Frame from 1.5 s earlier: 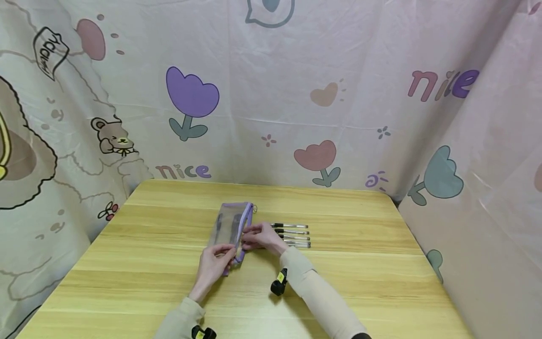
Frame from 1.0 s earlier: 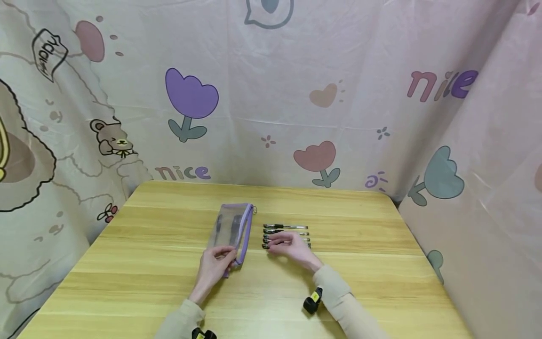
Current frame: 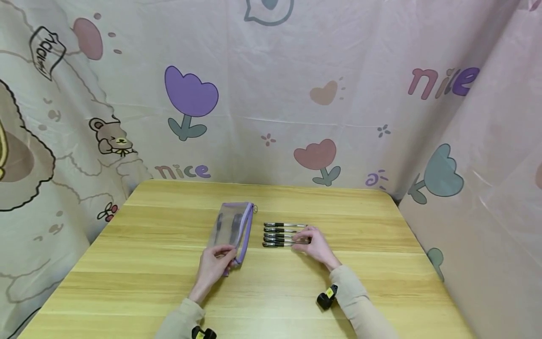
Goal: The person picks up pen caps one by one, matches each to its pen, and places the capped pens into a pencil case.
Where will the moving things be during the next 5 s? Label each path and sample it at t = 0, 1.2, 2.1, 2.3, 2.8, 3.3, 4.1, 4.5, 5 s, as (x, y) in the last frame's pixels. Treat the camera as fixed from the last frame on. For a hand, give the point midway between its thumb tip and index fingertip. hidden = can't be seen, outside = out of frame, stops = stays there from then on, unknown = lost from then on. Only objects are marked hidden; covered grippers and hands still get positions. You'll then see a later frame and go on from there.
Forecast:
black-capped clear gel pen: (285, 245) (286, 241) (284, 240) (284, 236) (282, 233) (280, 233) (260, 236) (252, 236) (243, 238)
right hand: (287, 247) (284, 246) (283, 244) (282, 241) (279, 240) (274, 238) (253, 239) (244, 239) (236, 239)

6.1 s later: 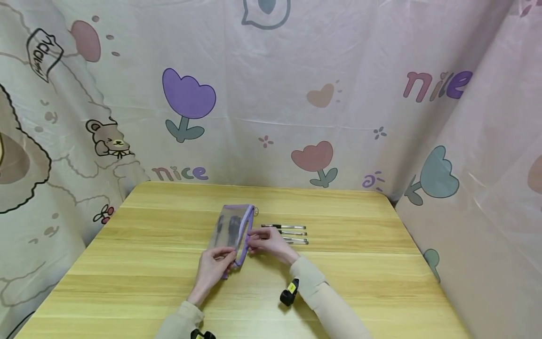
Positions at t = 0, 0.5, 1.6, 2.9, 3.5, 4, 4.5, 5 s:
black-capped clear gel pen: (290, 241) (290, 241) (290, 241) (282, 242) (282, 242) (283, 239) (279, 238) (275, 233)
right hand: (243, 242) (274, 248) (285, 246) (284, 246) (285, 246) (282, 245) (277, 243) (272, 242)

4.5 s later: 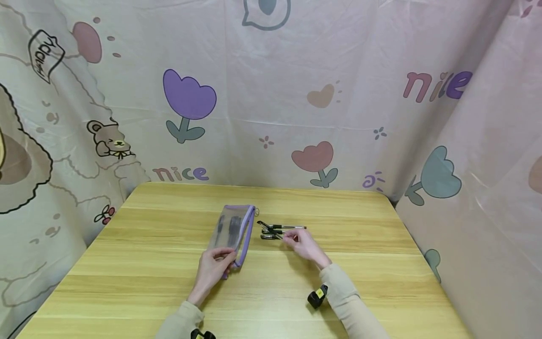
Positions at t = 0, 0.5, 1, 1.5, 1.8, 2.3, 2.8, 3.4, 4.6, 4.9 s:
black-capped clear gel pen: (279, 236) (276, 232) (274, 233) (265, 235) (255, 236) (244, 236) hidden hidden hidden hidden
right hand: (277, 243) (272, 242) (267, 241) (258, 241) (249, 241) (237, 244) (231, 245) (240, 240) (284, 242) (283, 242)

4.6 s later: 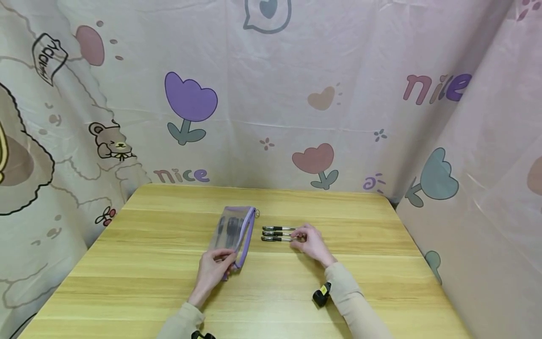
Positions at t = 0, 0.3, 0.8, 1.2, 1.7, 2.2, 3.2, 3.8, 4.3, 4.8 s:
black-capped clear gel pen: (285, 239) (285, 239) (284, 239) (284, 240) (284, 241) (283, 242) (281, 238) (280, 237) (275, 239) (265, 238)
right hand: (285, 243) (283, 243) (283, 243) (283, 243) (282, 243) (281, 246) (279, 244) (276, 246) (268, 246) (259, 243)

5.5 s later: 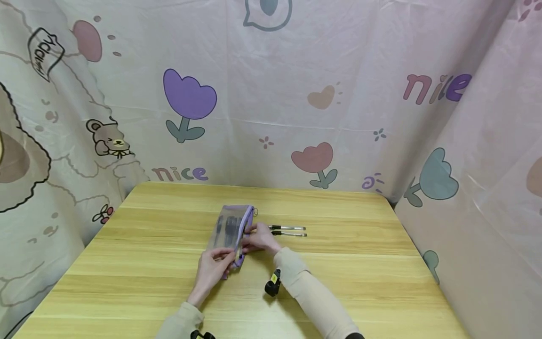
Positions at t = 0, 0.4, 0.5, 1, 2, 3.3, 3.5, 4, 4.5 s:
right hand: (235, 241) (229, 242) (229, 242) (254, 238) (286, 238) (285, 239) (284, 239) (280, 238) (279, 241)

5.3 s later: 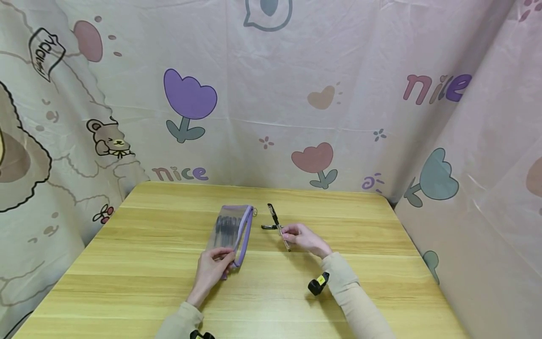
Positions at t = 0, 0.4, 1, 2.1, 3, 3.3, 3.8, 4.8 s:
black-capped clear gel pen: (279, 227) (279, 228) (265, 233) (246, 241) hidden hidden hidden hidden
right hand: (277, 239) (273, 238) (258, 240) (237, 247) (253, 239) (274, 230) (283, 228) (284, 231)

